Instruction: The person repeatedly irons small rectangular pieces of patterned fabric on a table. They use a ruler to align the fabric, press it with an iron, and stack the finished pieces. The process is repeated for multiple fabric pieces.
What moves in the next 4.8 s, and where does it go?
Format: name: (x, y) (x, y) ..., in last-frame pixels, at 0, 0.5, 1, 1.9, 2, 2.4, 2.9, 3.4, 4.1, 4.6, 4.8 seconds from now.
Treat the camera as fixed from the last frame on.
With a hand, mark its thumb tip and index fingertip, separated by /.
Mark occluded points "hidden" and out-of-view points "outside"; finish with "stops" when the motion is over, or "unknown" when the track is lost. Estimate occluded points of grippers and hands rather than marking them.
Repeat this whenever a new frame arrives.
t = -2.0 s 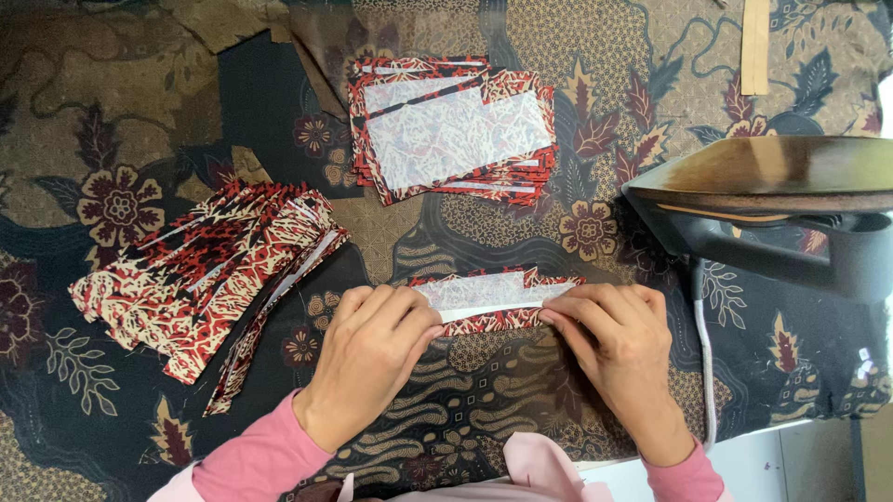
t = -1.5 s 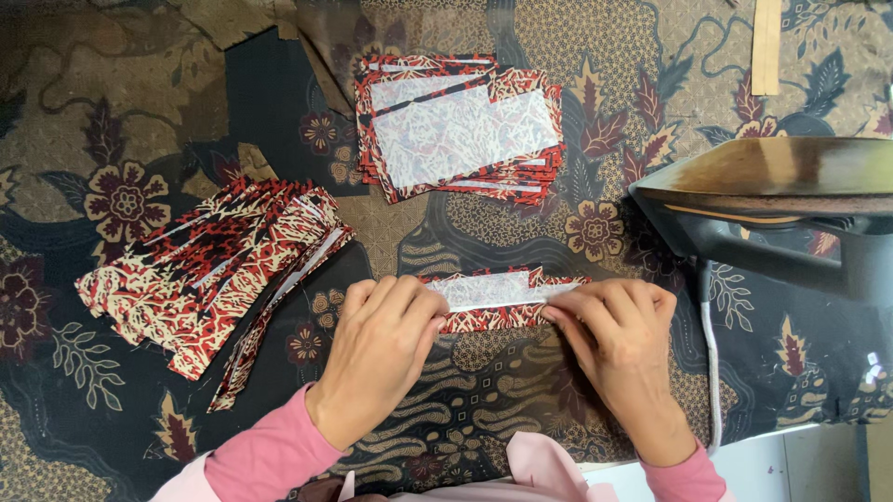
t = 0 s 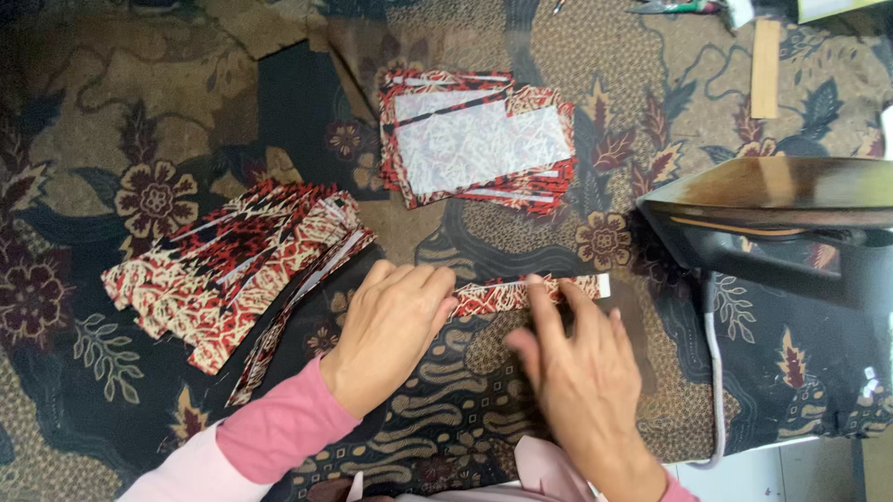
clothes iron: (787, 226) (787, 226) (787, 226) (794, 232) (769, 242) (609, 303) (531, 292) (532, 298) (515, 281) (507, 276) (507, 279)
white paper ruler strip: (603, 286) (401, 307) (330, 319) (330, 319) (330, 319) (330, 319) (359, 323) (238, 368) (341, 347) stops
red patterned fabric piece: (509, 296) (515, 293) (514, 289) (508, 290) (507, 291) (441, 302) stops
pile of folded red patterned strips: (234, 272) (234, 272) (234, 272) (234, 272) (234, 272) (234, 272) (234, 272) (234, 272) (232, 248) (233, 244) (223, 245)
left hand: (452, 300)/(446, 292) (357, 318)/(398, 291) (420, 352)/(428, 313) (492, 346)/(500, 284) (491, 346)/(500, 285) (421, 327)/(435, 282) (326, 349)/(327, 311) (218, 412)/(231, 367) (174, 252)/(147, 214) (188, 252)/(149, 234) (153, 246)/(111, 205)
right hand: (508, 332)/(533, 272) (444, 383)/(478, 274) (446, 373)/(476, 272) (795, 257)/(810, 264) (755, 265)/(790, 267) (574, 335)/(614, 301) (485, 326)/(536, 299) (489, 331)/(533, 299) (484, 318)/(530, 283) (479, 315)/(520, 277) (476, 316)/(519, 277)

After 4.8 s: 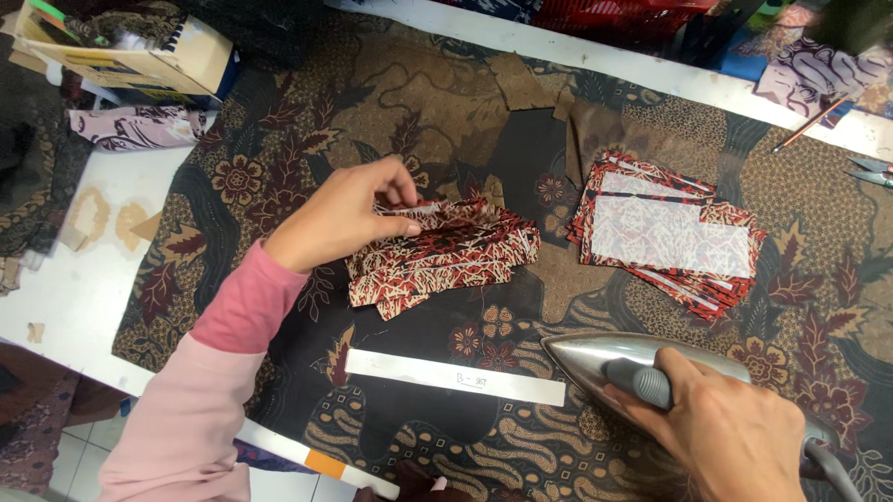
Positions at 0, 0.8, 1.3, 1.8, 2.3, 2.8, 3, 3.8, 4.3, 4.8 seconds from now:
clothes iron: (656, 379) (657, 378) (662, 378) (670, 387) (757, 434) (845, 498) outside outside stops
white paper ruler strip: (455, 376) (455, 376) (455, 376) (455, 376) (455, 376) (455, 376) (455, 376) (455, 376) (455, 376) (479, 394)
red patterned fabric piece: (588, 371) (588, 371) (588, 371) (588, 371) (588, 371) (677, 397) (672, 400) (456, 240) hidden hidden
pile of folded red patterned strips: (442, 251) (438, 251) (439, 236) (435, 219) (450, 236) (450, 236) (450, 236) (450, 236) (439, 233) (442, 253)
left hand: (416, 231)/(407, 196) (488, 334)/(511, 309) (470, 314)/(512, 273) (446, 274)/(502, 262) (558, 357)/(558, 347) (643, 374)/(653, 354) (633, 376)/(650, 357) (440, 261)/(458, 248) (441, 293)/(472, 248) (480, 417)/(496, 387)
right hand: (615, 400)/(671, 383) (615, 392)/(672, 377) (620, 397)/(680, 385) (619, 401)/(672, 382) (695, 438)/(739, 412) (812, 488)/(862, 487) outside (801, 472)/(859, 466) (671, 294)/(672, 265) (663, 285)/(668, 275)

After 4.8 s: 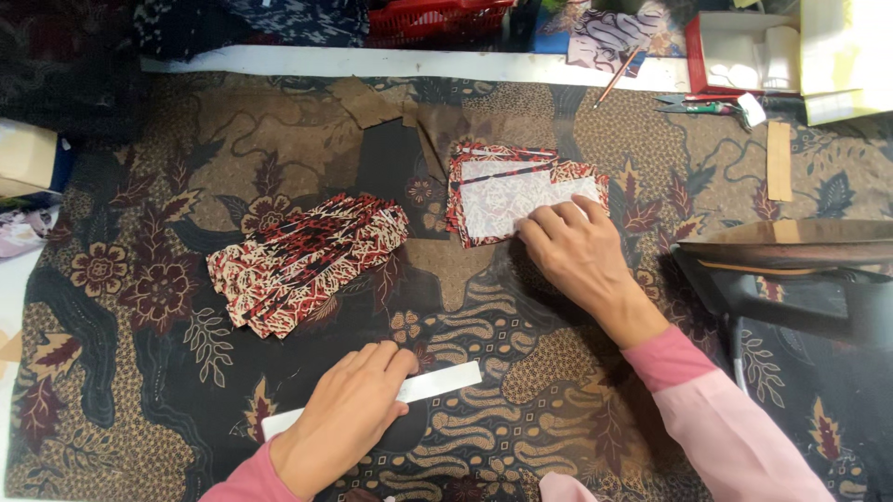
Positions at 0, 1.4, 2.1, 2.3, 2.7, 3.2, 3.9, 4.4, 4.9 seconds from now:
white paper ruler strip: (407, 390) (502, 397) (530, 361) (525, 363) (518, 365) (526, 358) (529, 356) (528, 344) (523, 342)
red patterned fabric piece: (527, 199) (542, 347) (542, 347) (542, 347) (542, 347) (535, 346) stops
left hand: (401, 411)/(407, 378) (510, 400)/(518, 377) (467, 368)/(462, 352) (461, 378)/(464, 362) (456, 378)/(460, 365) (490, 421)/(499, 376) (491, 387)/(498, 365) (484, 376)/(491, 357) (497, 386)/(503, 358)
right hand: (526, 234)/(527, 225) (597, 395)/(589, 379) (617, 349)/(632, 327) (614, 347)/(624, 327) (614, 362)/(602, 343) (599, 381)/(594, 344) (601, 362)/(600, 347) (601, 353)/(602, 334) (571, 390)/(582, 343)

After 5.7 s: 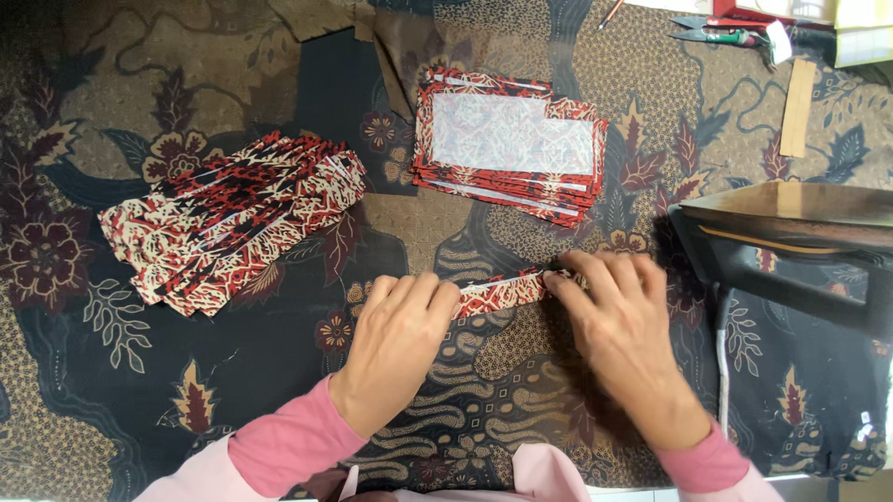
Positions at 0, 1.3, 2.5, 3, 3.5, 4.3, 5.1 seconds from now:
clothes iron: (798, 247) (798, 247) (564, 290) (517, 303) (524, 309) (553, 307) (694, 302)
red patterned fabric piece: (500, 294) (509, 286) (431, 309) (431, 309) (431, 309) (431, 309) (515, 280)
red patterned fabric piece: (511, 135) (511, 135) (511, 135) (519, 135) (534, 147) (524, 189) (512, 184)
left hand: (439, 314)/(451, 295) (477, 372)/(489, 301) (390, 321)/(412, 292) (480, 189)/(476, 177) (481, 163)/(491, 155) (449, 227)/(460, 212) (465, 286)/(470, 267)
right hand: (579, 300)/(553, 275) (461, 385)/(490, 280) (536, 331)/(571, 293) (474, 347)/(515, 313) (482, 351)/(517, 314) (517, 335)/(553, 300) (689, 299)/(718, 282)

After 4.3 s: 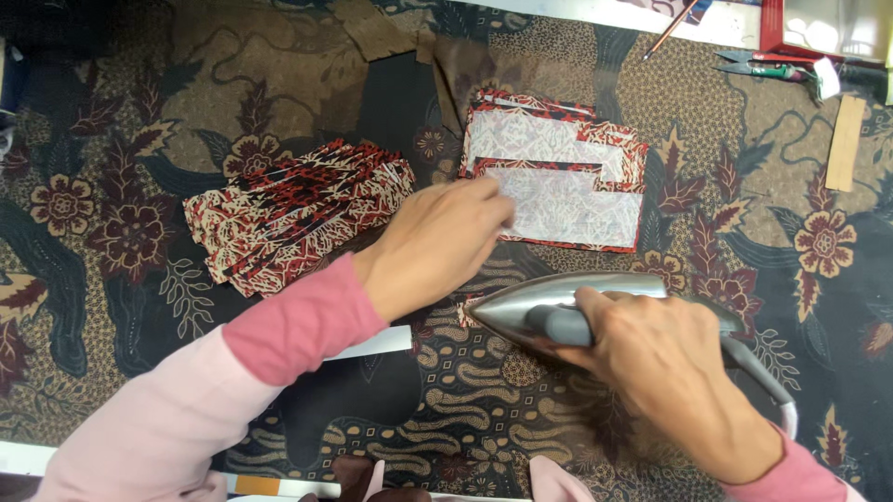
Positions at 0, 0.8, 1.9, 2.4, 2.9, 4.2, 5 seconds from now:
clothes iron: (586, 311) (732, 327) (811, 281) stops
white paper ruler strip: (374, 343) (374, 343) (374, 343) (374, 343) (389, 332) (526, 348) (517, 349)
red patterned fabric piece: (469, 312) (549, 292) (525, 298) (364, 246) stops
red patterned fabric piece: (561, 206) (549, 202) (549, 202) (559, 210) (536, 347) stops
left hand: (491, 234)/(501, 222) (501, 297)/(507, 278) (487, 311)/(484, 291) (322, 279)/(310, 262) (393, 347)/(384, 334) (470, 382)/(492, 360) (477, 377)/(480, 365)
right hand: (550, 341)/(586, 311) (726, 325)/(758, 311) (595, 275)/(586, 253) (546, 252)/(542, 235) (524, 392)/(527, 368) (608, 387)/(590, 354) (586, 370)/(591, 350)

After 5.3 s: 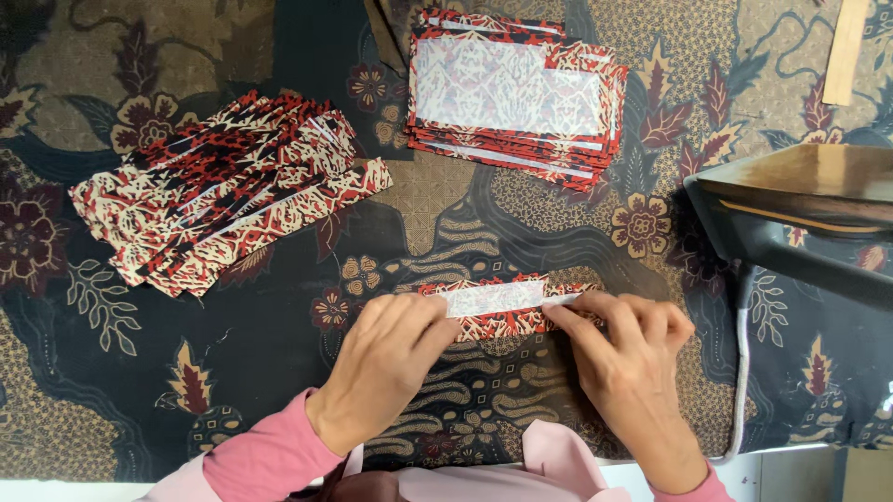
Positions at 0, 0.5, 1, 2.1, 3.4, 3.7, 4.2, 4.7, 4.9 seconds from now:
white paper ruler strip: (555, 300) (499, 322) (503, 322) (504, 309) (592, 292) (589, 290) (279, 337) (216, 359) (216, 359)
left hand: (437, 345)/(450, 323) (447, 365)/(463, 312) (446, 370)/(461, 314) (428, 342)/(456, 315) (438, 311)/(430, 306) (412, 323)/(429, 294) (166, 357)/(188, 340) (466, 363)/(479, 298) (481, 351)/(479, 287)
right hand: (575, 334)/(554, 307) (569, 349)/(572, 299) (568, 355)/(574, 307) (574, 326)/(572, 308) (499, 349)/(528, 282) (443, 402)/(464, 282) (440, 397)/(461, 280) (460, 391)/(489, 271) (495, 378)/(578, 284)

